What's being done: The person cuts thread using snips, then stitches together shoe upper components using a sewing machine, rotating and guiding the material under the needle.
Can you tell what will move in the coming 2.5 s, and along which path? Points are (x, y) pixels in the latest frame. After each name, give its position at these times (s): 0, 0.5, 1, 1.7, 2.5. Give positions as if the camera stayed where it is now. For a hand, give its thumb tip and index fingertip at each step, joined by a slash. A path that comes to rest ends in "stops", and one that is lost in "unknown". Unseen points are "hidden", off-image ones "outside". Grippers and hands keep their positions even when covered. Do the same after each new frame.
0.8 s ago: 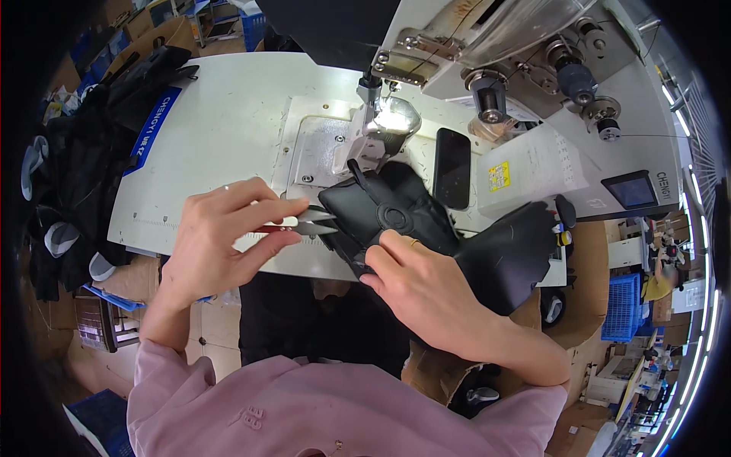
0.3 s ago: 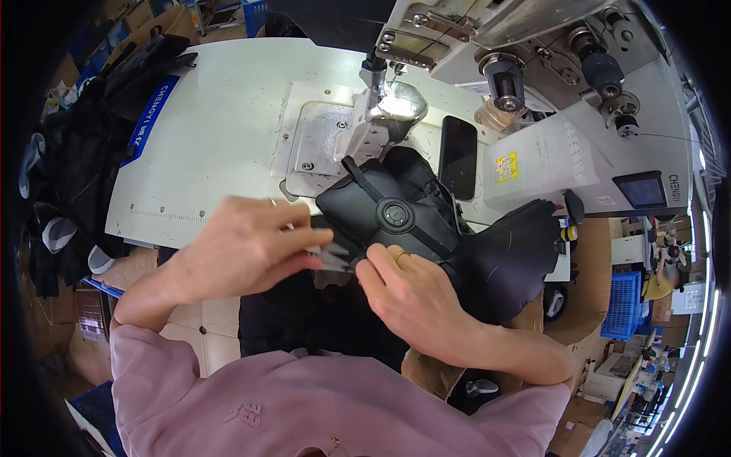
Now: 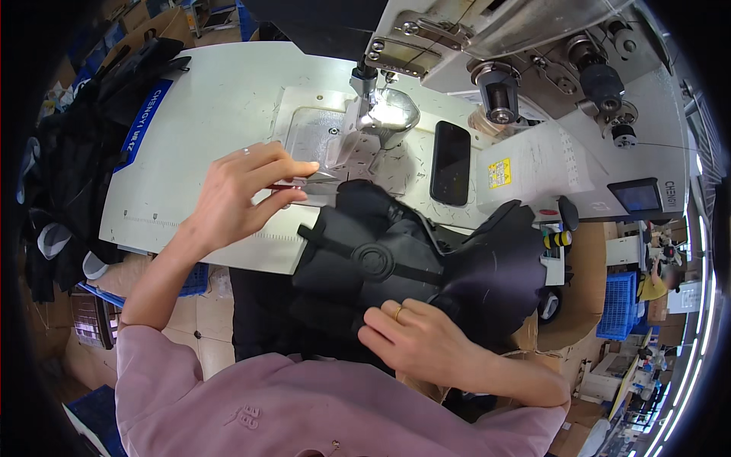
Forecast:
red thread snips: (299, 187) (333, 180) (351, 187) (397, 241) (380, 245)
black shoe upper with dial: (413, 265) (413, 271) (412, 270) (432, 266) (418, 272)
left hand: (296, 196)/(313, 171) (333, 189)/(342, 174) (349, 194)/(356, 179) (395, 258)/(411, 241) (377, 259)/(390, 237)
right hand: (386, 341)/(380, 338) (383, 348)/(385, 344) (381, 345)/(382, 337) (473, 282)/(497, 267) (448, 304)/(486, 289)

